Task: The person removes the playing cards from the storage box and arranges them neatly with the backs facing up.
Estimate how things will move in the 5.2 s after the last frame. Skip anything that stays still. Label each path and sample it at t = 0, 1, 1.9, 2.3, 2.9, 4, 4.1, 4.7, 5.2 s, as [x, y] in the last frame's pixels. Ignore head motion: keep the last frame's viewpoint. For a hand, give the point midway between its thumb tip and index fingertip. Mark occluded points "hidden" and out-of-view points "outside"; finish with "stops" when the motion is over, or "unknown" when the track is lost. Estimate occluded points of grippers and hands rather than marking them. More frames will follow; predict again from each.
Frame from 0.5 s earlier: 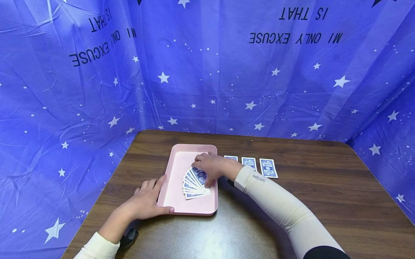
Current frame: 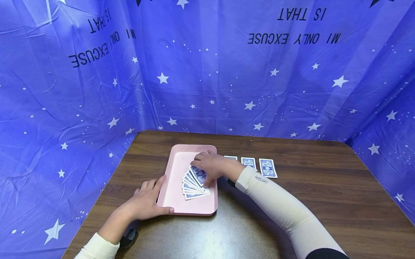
blue-backed playing card: [199, 174] [215, 168] [249, 166] [268, 166] [285, 169] stops
right hand: [197, 177] [211, 170] [247, 166] [266, 167] [282, 171] [283, 171] [283, 171] [276, 165] [250, 160]

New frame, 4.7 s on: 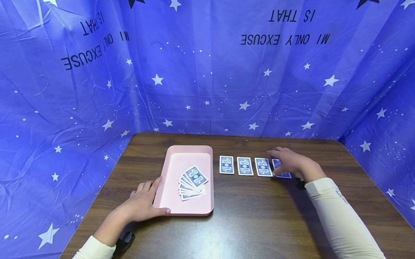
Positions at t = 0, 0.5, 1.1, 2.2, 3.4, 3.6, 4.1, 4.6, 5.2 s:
right hand: [271, 164] [245, 159] [217, 161] [197, 174] [195, 178] [195, 178] [195, 179] [195, 179] [196, 175]

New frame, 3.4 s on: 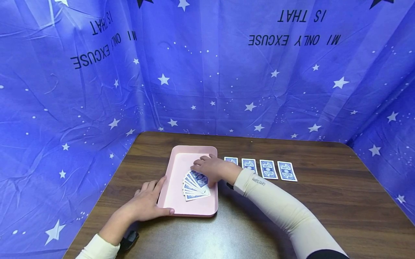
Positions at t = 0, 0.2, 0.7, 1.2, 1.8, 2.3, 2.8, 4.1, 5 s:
blue-backed playing card: [200, 178] [200, 178] [200, 178] [200, 178] [200, 174] [210, 170] [230, 165] [283, 168] [304, 172]
right hand: [199, 179] [199, 179] [199, 179] [200, 179] [200, 175] [209, 171] [230, 165] [283, 170] [305, 175]

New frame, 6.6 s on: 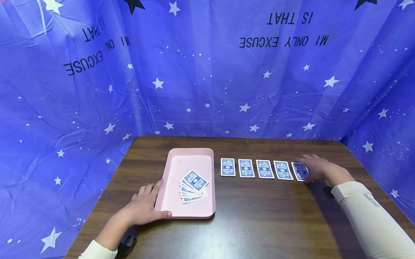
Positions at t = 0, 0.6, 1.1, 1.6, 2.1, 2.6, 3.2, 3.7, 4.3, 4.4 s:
right hand: [301, 172] [262, 159] [226, 161] [207, 166] [198, 177] stops

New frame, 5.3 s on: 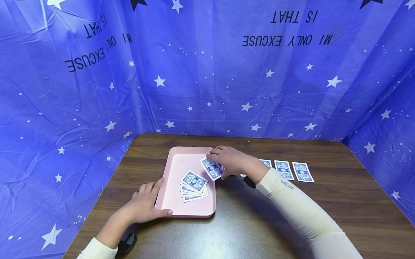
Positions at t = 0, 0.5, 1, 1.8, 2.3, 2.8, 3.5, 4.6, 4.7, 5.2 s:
blue-backed playing card: [213, 168] [237, 165] [263, 166] [309, 171] [321, 173] stops
right hand: [214, 169] [238, 166] [266, 167] [312, 173] [324, 176] [328, 176] [328, 176] [318, 167] [311, 164] [270, 157]

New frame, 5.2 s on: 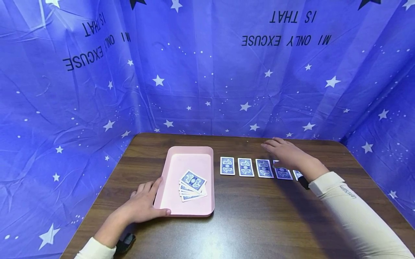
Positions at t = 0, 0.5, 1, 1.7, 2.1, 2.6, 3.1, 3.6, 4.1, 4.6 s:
right hand: [268, 156] [229, 162] [205, 169] [196, 176] [195, 179] [194, 180] [194, 180] [194, 181] [195, 181] [196, 177]

